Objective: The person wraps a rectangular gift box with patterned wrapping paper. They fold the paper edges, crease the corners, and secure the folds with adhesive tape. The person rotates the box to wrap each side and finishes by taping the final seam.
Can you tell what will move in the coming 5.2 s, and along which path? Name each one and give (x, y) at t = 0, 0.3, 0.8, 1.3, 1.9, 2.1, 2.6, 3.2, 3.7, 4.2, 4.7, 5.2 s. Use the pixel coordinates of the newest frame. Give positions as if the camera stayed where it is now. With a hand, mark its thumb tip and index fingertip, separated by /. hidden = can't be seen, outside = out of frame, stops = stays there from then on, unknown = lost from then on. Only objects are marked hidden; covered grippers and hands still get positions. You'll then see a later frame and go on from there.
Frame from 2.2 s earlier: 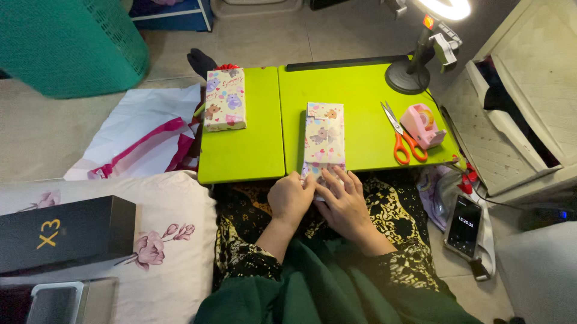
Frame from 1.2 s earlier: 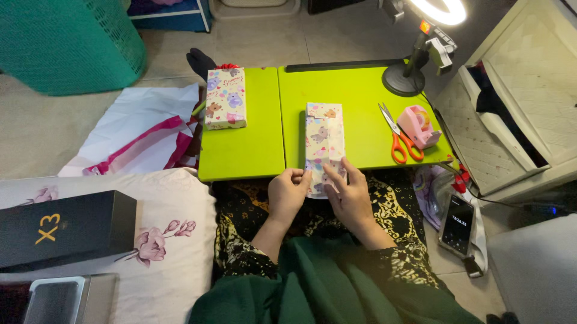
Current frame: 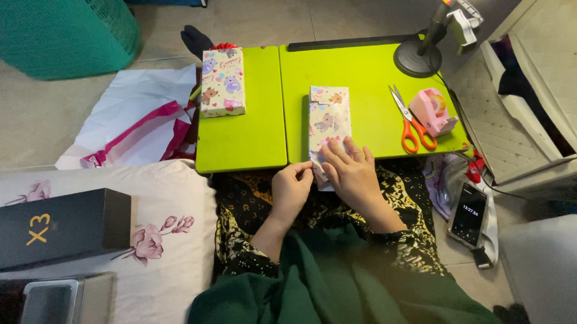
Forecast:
left hand: (311, 167)/(309, 162) (310, 167)/(312, 161) (311, 164)/(316, 156) (315, 160)/(314, 156) (296, 157)/(315, 149) (297, 157)/(317, 148) (301, 158)/(317, 152) (303, 159)/(319, 150) (317, 161)/(321, 151) (316, 159)/(318, 151) (317, 159)/(318, 151) (320, 159)/(316, 152)
right hand: (325, 166)/(324, 148) (320, 179)/(325, 152) (322, 176)/(328, 166) (326, 173)/(334, 161) (322, 167)/(331, 161) (313, 171)/(327, 158) (325, 172)/(332, 170) (331, 179)/(336, 178) (348, 164)/(349, 162) (365, 161)/(356, 145) (329, 172)/(335, 172) (335, 166)/(343, 167)

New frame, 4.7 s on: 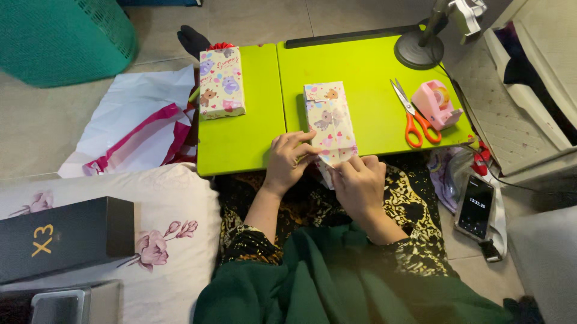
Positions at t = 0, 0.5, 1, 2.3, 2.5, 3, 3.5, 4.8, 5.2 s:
left hand: (317, 157)/(318, 149) (321, 157)/(316, 149) (326, 155)/(318, 150) (313, 157)/(326, 147) (326, 160)/(326, 152) (330, 156)/(327, 153) (333, 161)/(333, 149) (328, 139)/(322, 133) (325, 146)/(319, 128)
right hand: (330, 169)/(336, 170) (336, 164)/(344, 164) (345, 152)/(355, 151) (348, 157)/(356, 158) (343, 165)/(349, 163) (339, 159)/(345, 157) (344, 157)/(354, 154) (332, 162)/(341, 159) (334, 158)/(344, 156)

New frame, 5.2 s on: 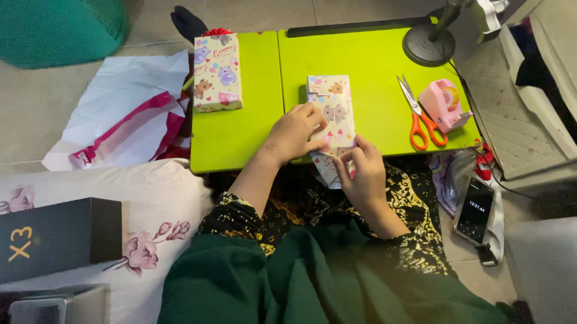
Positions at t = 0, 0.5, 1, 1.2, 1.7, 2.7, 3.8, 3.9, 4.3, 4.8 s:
left hand: (326, 146)/(320, 127) (323, 147)/(324, 128) (331, 132)/(325, 124) (328, 145)/(326, 127) (328, 150)/(328, 125) (333, 152)/(330, 128) (333, 153)/(331, 132) (333, 152)/(330, 132) (334, 153)/(332, 132) (332, 155)/(329, 137)
right hand: (334, 160)/(345, 158) (337, 155)/(349, 155) (333, 162)/(345, 161) (335, 160)/(346, 159) (337, 155)/(349, 156) (337, 151)/(349, 153) (359, 166)/(358, 162) (359, 168)/(358, 160) (356, 170)/(356, 160) (346, 180)/(360, 165)

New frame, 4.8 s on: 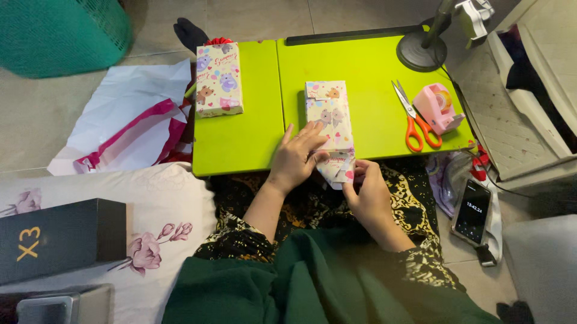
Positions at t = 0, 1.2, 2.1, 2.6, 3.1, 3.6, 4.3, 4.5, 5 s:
gift box partly wrapped in bear-patterned paper: (329, 123) (329, 129) (324, 131) (322, 133) (321, 129) (320, 129) (323, 126) (323, 127) (318, 125)
left hand: (330, 154)/(327, 138) (318, 171)/(319, 152) (313, 186)/(299, 164) (302, 171)/(295, 155) (317, 180)/(299, 156) (300, 159)/(299, 164) (307, 158)/(313, 168) (307, 162)/(311, 166) (300, 164)/(302, 178)
right hand: (345, 179)/(358, 164) (347, 182)/(357, 163) (348, 180)/(361, 165) (338, 185)/(348, 171) (331, 186)/(345, 158) (330, 182)/(349, 159) (342, 160)/(345, 158) (343, 164)/(346, 160) (340, 163)/(336, 171)

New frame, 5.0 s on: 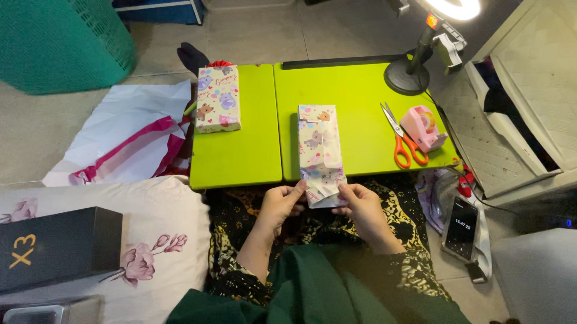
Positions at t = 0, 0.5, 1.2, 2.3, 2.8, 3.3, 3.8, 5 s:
left hand: (303, 183)/(304, 196) (318, 219)/(300, 200) (308, 204)/(303, 212) (316, 183)/(320, 194) (315, 184)/(318, 191) (313, 184)/(316, 188) (311, 190)/(311, 196) (314, 187)/(313, 186)
right hand: (342, 182)/(337, 190) (339, 174)/(326, 165) (335, 183)/(322, 164) (351, 182)/(357, 178) (348, 183)/(347, 193) (347, 185)/(346, 197) (351, 183)/(352, 196) (355, 183)/(355, 181)

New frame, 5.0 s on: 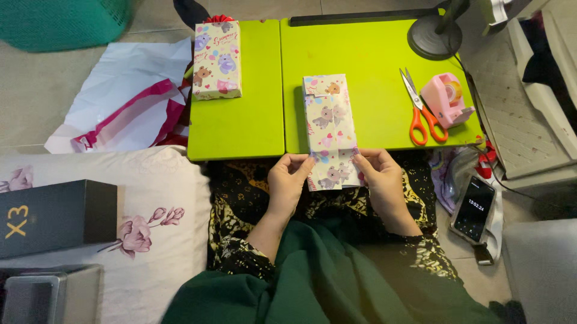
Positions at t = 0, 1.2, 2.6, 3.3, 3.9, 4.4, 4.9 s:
gift box partly wrapped in bear-patterned paper: (329, 120) (330, 124) (327, 92) (331, 91) (329, 93) (329, 91) (327, 96)
left hand: (312, 160)/(311, 159) (314, 168)/(315, 172) (317, 157)/(320, 143) (312, 152)/(318, 144) (319, 154)/(316, 151) (313, 152)/(309, 149) (305, 152)/(298, 151)
right hand: (356, 157)/(356, 155) (350, 169)/(350, 175) (342, 160)/(340, 140) (353, 154)/(351, 146) (351, 153)/(353, 151) (355, 151)/(359, 148) (352, 156)/(359, 153)

